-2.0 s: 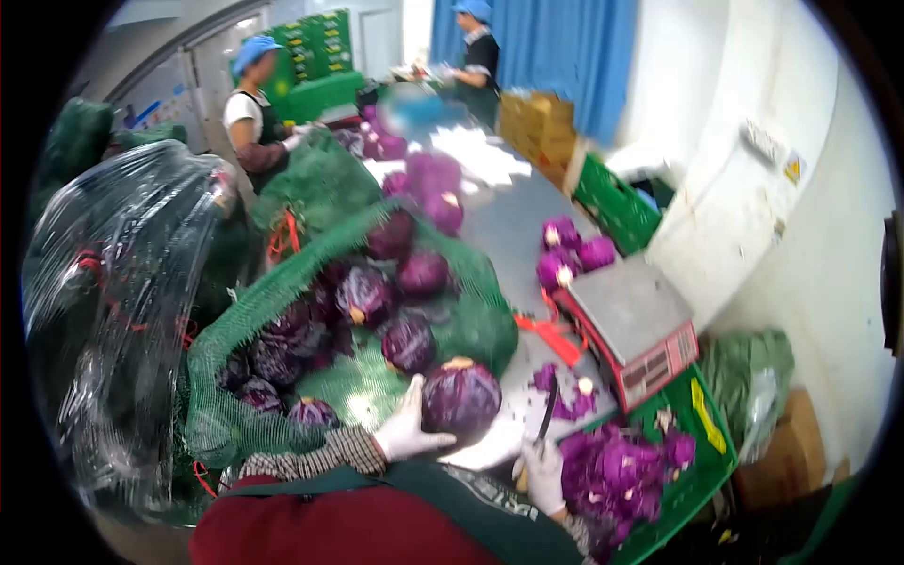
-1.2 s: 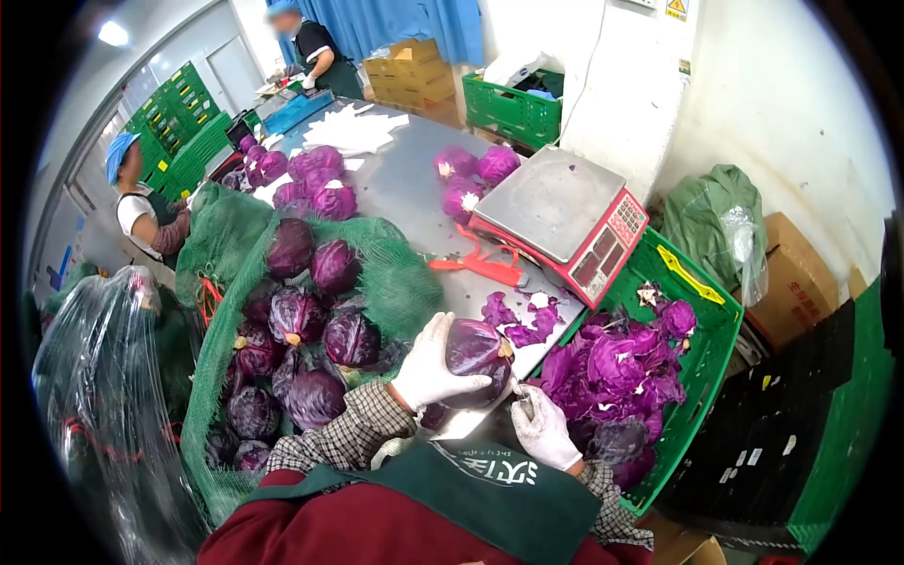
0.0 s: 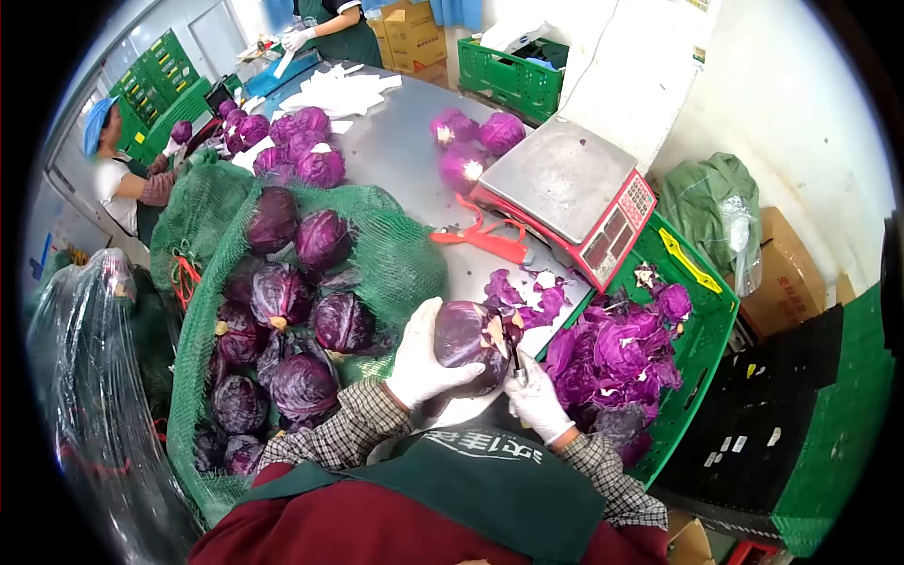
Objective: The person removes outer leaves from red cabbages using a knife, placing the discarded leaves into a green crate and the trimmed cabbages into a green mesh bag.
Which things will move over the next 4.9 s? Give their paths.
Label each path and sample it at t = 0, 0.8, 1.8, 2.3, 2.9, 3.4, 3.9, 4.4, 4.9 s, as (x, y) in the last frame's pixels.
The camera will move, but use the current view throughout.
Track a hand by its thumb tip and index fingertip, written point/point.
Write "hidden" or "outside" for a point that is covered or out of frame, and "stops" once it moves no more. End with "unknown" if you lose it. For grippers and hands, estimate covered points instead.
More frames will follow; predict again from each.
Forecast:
red cabbage: (470, 346) (502, 356) (492, 317) (517, 339) (502, 325) (497, 342) (478, 325) (521, 369) (500, 360)
curved knife with wooden handle: (516, 360) (555, 324) (599, 352) (569, 340) (635, 362) (546, 328) (598, 335) (566, 332) (573, 375)
left hand: (477, 371)/(435, 301) (504, 397)/(485, 314) (473, 326)/(465, 283) (498, 367)/(488, 293) (487, 347)/(477, 282) (474, 367)/(482, 295) (480, 326)/(471, 284) (508, 399)/(524, 308) (489, 384)/(463, 299)
right hand: (512, 377)/(516, 349) (536, 343)/(549, 334) (610, 345)/(606, 354) (548, 353)/(557, 323) (620, 382)/(627, 373) (521, 351)/(540, 326) (589, 354)/(589, 351) (550, 340)/(558, 332) (572, 369)/(574, 350)

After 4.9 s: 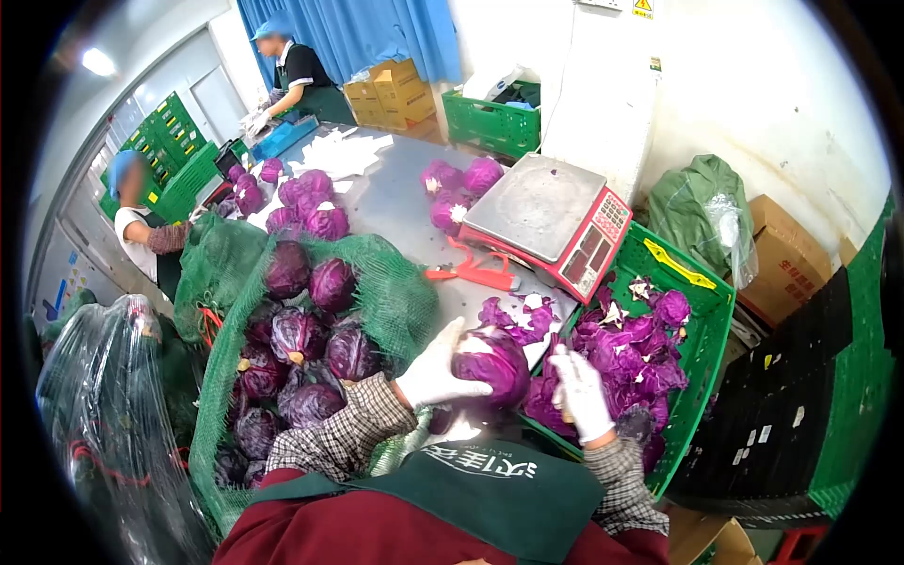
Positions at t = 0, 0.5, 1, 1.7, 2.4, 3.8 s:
red cabbage: (490, 370) (504, 375) (521, 379) (460, 364) (467, 359) (424, 373)
curved knife with wooden handle: (562, 379) (538, 353) (537, 341) (593, 344) (518, 357) (549, 354)
left hand: (482, 392)/(453, 320) (513, 406)/(493, 326) (524, 396)/(509, 329) (464, 382)/(435, 332) (473, 366)/(436, 320) (414, 374)/(393, 353)
right hand: (559, 373)/(560, 356) (532, 394)/(539, 364) (544, 359)/(548, 337) (582, 366)/(593, 352) (489, 390)/(499, 363) (553, 365)/(554, 363)

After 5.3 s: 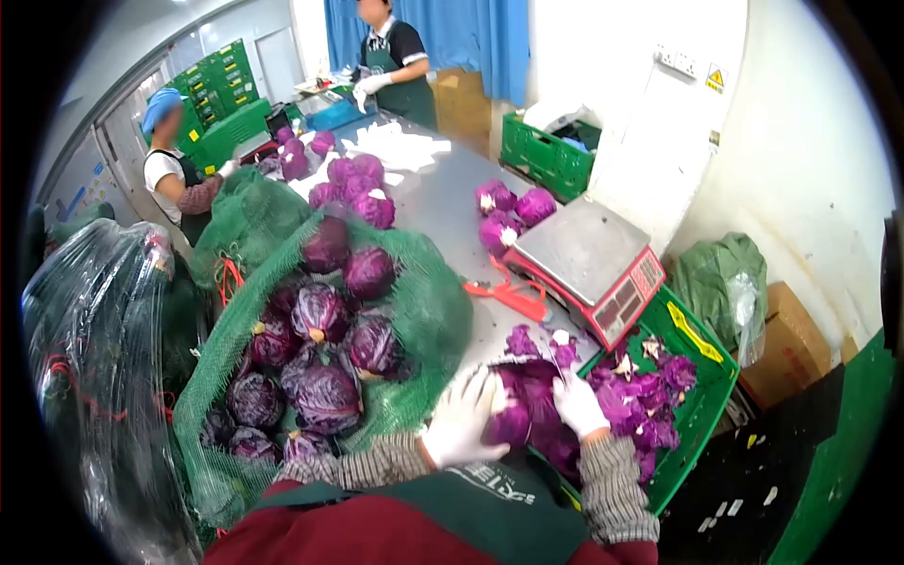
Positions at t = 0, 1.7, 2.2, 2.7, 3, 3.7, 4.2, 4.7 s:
red cabbage: (503, 411) hidden hidden hidden (476, 369) (536, 390) (539, 386) (530, 392)
curved knife with wooden handle: (561, 373) hidden hidden hidden (520, 383) (554, 388) (554, 381) (544, 380)

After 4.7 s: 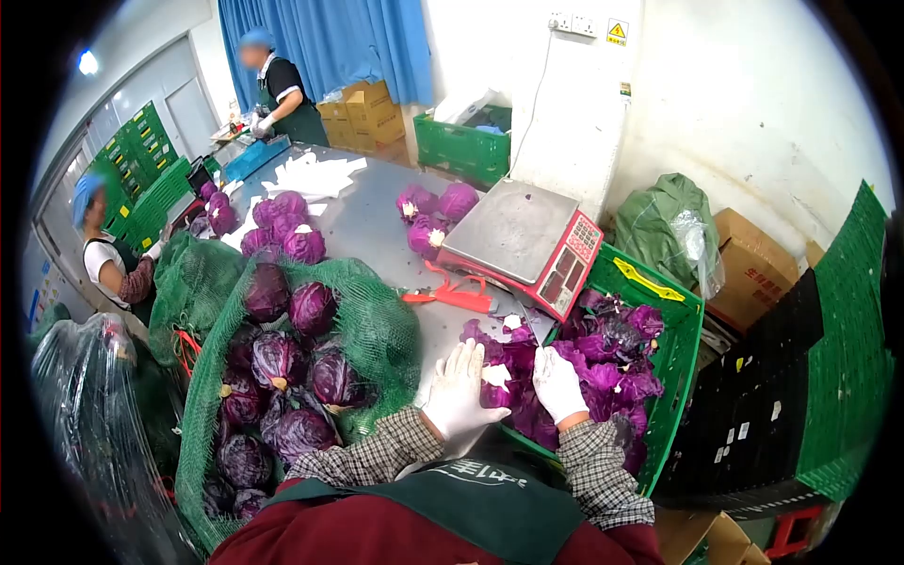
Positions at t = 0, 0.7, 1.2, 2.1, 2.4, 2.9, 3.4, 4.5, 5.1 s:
red cabbage: (492, 384) (472, 379) (468, 392) (447, 388) (459, 385) (450, 378) (463, 395) (485, 400) (450, 394)
curved knife with wooden handle: (502, 368) (484, 371) (565, 356) (599, 341) (505, 370) (533, 373) (505, 380) (502, 382) (589, 353)
left hand: (502, 409)/(477, 346) (480, 411)/(445, 350) (456, 429)/(443, 360) (446, 403)/(424, 350) (457, 407)/(430, 344) (447, 394)/(420, 352) (467, 424)/(442, 356) (500, 430)/(476, 370) (446, 421)/(412, 361)
right hand: (538, 356)/(540, 357) (481, 392)/(497, 360) (543, 381)/(556, 361) (577, 378)/(595, 353) (487, 402)/(495, 374) (543, 379)/(544, 369) (497, 399)/(500, 385) (509, 390)/(516, 381) (570, 373)/(596, 344)

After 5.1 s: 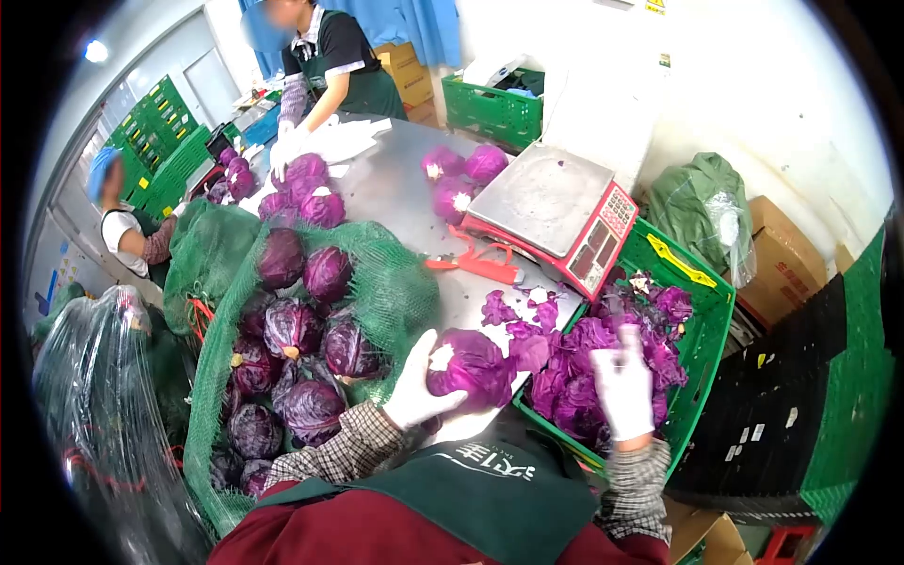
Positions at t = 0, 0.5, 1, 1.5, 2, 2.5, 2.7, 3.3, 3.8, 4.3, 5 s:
red cabbage: (468, 371) (471, 368) (481, 376) (442, 373) (462, 352) (477, 357) (476, 357) (483, 366) (480, 377) (444, 367) (396, 328)
curved knife with wooden handle: (619, 339) (518, 360) (512, 362) (564, 358) (531, 355) (527, 347) (512, 349) (531, 356) (627, 321) (497, 365) (560, 328)
left hand: (461, 401)/(429, 335) (476, 402)/(442, 332) (487, 407)/(457, 334) (431, 403)/(420, 339) (465, 384)/(447, 318) (489, 370)/(466, 312) (486, 368)/(465, 312) (496, 407)/(488, 316) (484, 423)/(483, 340) (412, 360)/(437, 353) (319, 325)/(377, 272)
right hand: (597, 360)/(626, 329) (503, 374)/(515, 344) (516, 376)/(523, 370) (545, 368)/(559, 355) (498, 376)/(509, 355) (503, 370)/(521, 362) (509, 370)/(521, 360) (509, 391)/(527, 345) (609, 347)/(615, 331) (482, 380)/(487, 371) (535, 340)/(533, 336)

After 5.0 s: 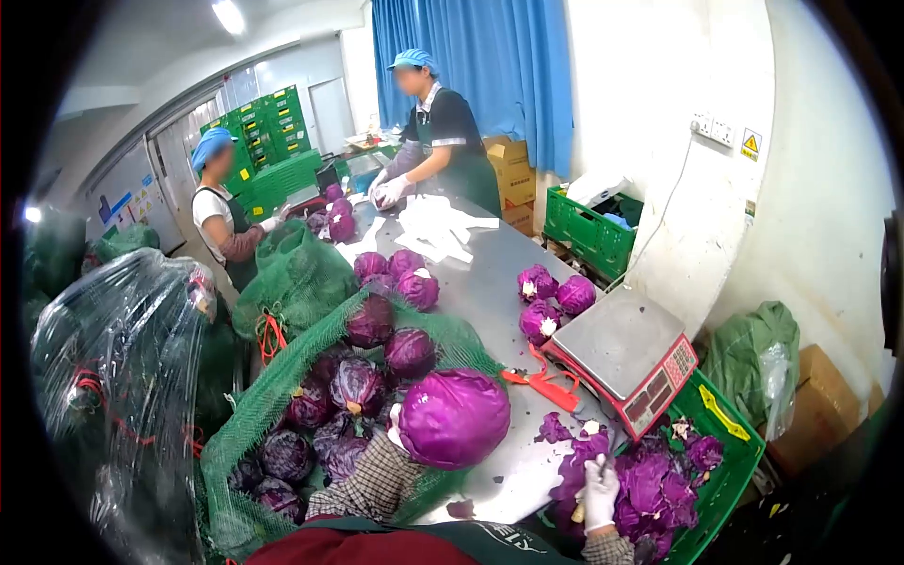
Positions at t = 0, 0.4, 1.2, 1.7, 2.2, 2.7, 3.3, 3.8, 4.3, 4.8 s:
red cabbage: (453, 418) (523, 440) (389, 252) (404, 262) (407, 253) (411, 244) stops
curved knife with wooden handle: (602, 460) (566, 421) (539, 424) (519, 429) (511, 464) (511, 464) (511, 464) (512, 449) (554, 435) (393, 290)
left hand: (414, 410)/(473, 382) (491, 455)/(498, 356) (396, 234)/(355, 227) (396, 262)/(383, 250) (380, 305)/(377, 274) (588, 479)/(605, 451) (349, 498)/(337, 470) (359, 446)/(338, 419) (371, 357)/(354, 341) (362, 331)/(369, 339)
right hand: (577, 466)/(576, 462) (562, 423)/(549, 403) (530, 451)/(538, 433) (525, 438)/(527, 417) outside/(341, 546) outside (562, 551)/(540, 529) (514, 472)/(521, 446) (546, 445)/(549, 435) (391, 311)/(393, 315)

